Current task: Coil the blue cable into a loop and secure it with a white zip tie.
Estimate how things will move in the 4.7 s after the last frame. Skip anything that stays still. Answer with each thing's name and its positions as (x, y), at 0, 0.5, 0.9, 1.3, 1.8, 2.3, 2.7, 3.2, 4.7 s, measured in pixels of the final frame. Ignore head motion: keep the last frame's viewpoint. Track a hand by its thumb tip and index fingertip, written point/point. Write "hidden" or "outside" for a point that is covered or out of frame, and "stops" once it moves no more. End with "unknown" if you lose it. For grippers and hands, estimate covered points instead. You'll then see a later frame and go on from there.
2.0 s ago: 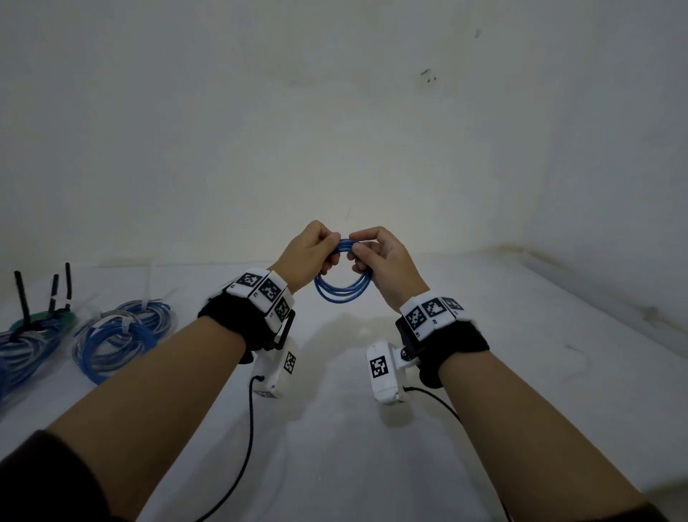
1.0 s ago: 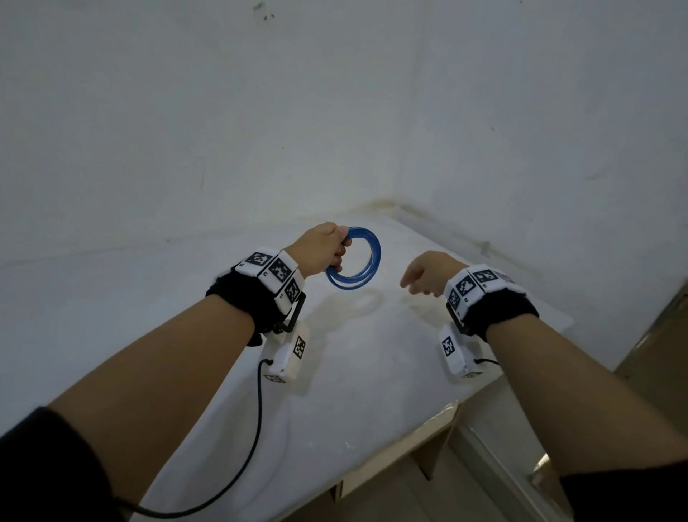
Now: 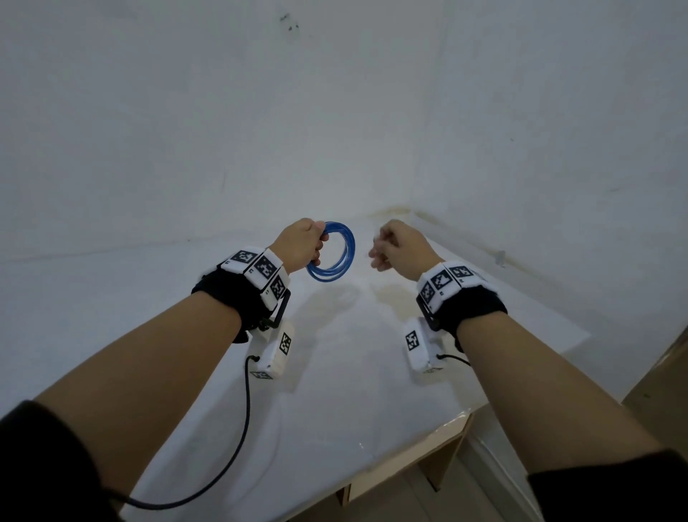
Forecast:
coiled blue cable: (331, 252) (194, 234) (145, 252) (141, 247) (159, 234) (141, 241) (131, 249) (134, 252) (140, 254)
white zip tie: hidden (226, 209) (152, 222) (152, 220) (162, 205) (152, 216) (144, 227) (148, 231) (153, 229)
left hand: (321, 221)/(327, 238) (176, 207)/(185, 223) (119, 216)/(133, 233) (127, 214)/(131, 222) (152, 206)/(156, 217) (137, 209)/(144, 216) (128, 218)/(134, 218) (132, 223)/(138, 228) (134, 219)/(139, 223)
right hand: (386, 247)/(382, 246) (232, 221)/(229, 219) (152, 225)/(148, 219) (161, 211)/(154, 220) (172, 205)/(174, 217) (160, 211)/(165, 221) (151, 225)/(154, 235) (152, 228)/(153, 237) (159, 227)/(157, 232)

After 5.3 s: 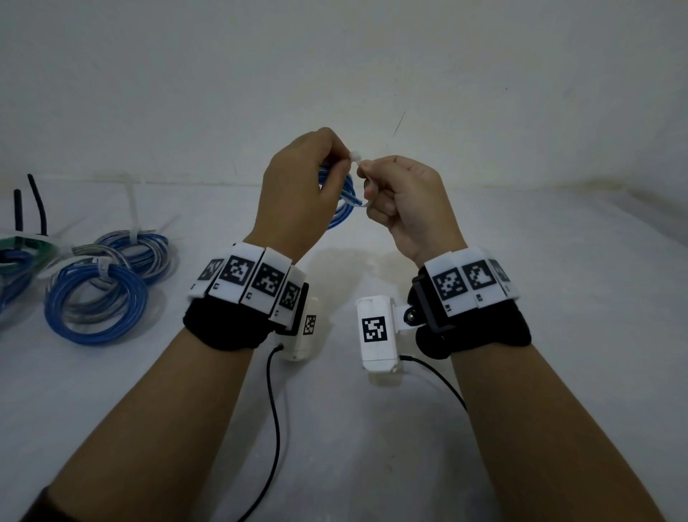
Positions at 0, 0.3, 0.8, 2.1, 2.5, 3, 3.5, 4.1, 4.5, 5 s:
coiled blue cable: (337, 198) (340, 195) (341, 208) (305, 256) (296, 232) (288, 204) (283, 199) (117, 225) (60, 295) (68, 296)
white zip tie: (358, 172) (358, 187) (364, 201) (338, 194) (322, 173) (299, 136) (275, 134) (102, 129) (75, 226) (66, 222)
left hand: (341, 156)/(342, 160) (344, 166)/(344, 169) (353, 180)/(352, 181) (326, 198)/(325, 204) (314, 172)/(313, 177) (285, 149)/(278, 145) (247, 147)/(260, 136) (97, 166)/(86, 154) (28, 273)/(27, 261) (41, 260)/(22, 259)
right hand: (365, 169)/(363, 178) (362, 160)/(357, 165) (366, 173)/(367, 184) (333, 169)/(333, 185) (315, 153)/(321, 163) (314, 111)/(315, 123) (285, 168)/(282, 162) (143, 217)/(159, 202) (79, 299)/(79, 298) (100, 309)/(89, 307)

